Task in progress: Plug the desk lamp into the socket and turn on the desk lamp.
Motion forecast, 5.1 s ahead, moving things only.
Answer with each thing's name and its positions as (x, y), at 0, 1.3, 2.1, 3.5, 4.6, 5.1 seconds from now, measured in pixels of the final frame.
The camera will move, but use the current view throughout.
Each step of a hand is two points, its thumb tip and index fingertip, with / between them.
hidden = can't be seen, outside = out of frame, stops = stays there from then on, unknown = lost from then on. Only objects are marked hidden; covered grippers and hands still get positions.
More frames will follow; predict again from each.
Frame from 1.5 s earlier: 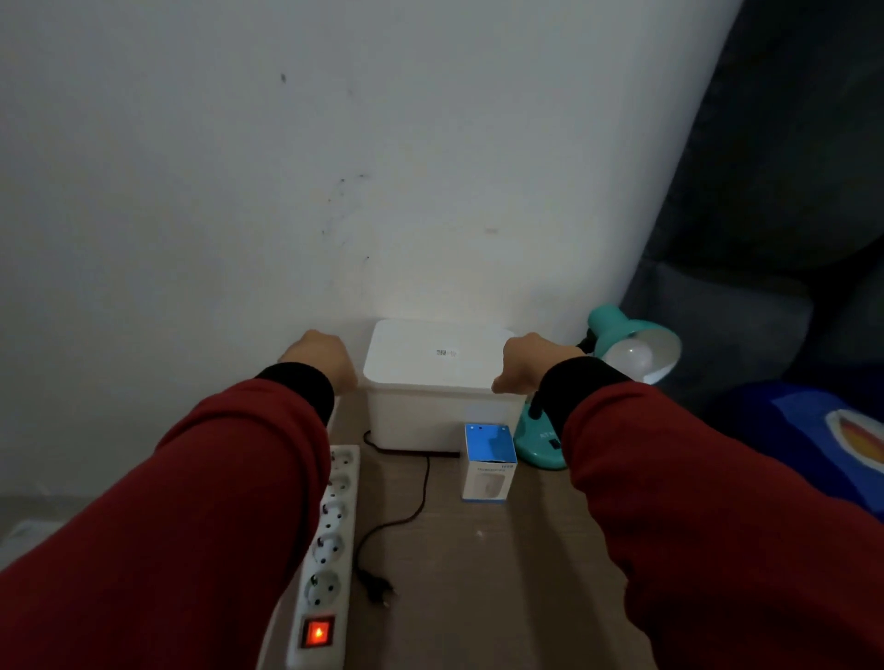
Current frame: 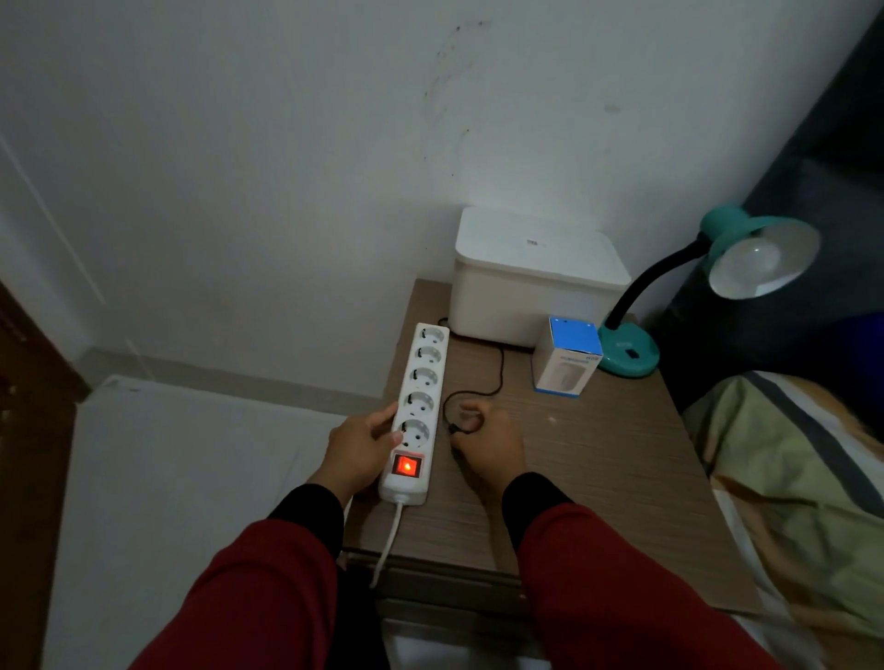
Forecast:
black lamp plug with cord: (460, 435) (418, 402) stops
left hand: (400, 431)/(400, 401) (398, 436)/(401, 400) (402, 423)/(402, 398) (639, 353)/(625, 345) (617, 393)/(605, 363) (620, 390)/(604, 362)
right hand: (455, 436)/(460, 403) (416, 393)/(421, 382) (446, 401)/(443, 357) (666, 374)/(661, 363) (634, 382)/(636, 360) (634, 385)/(639, 361)

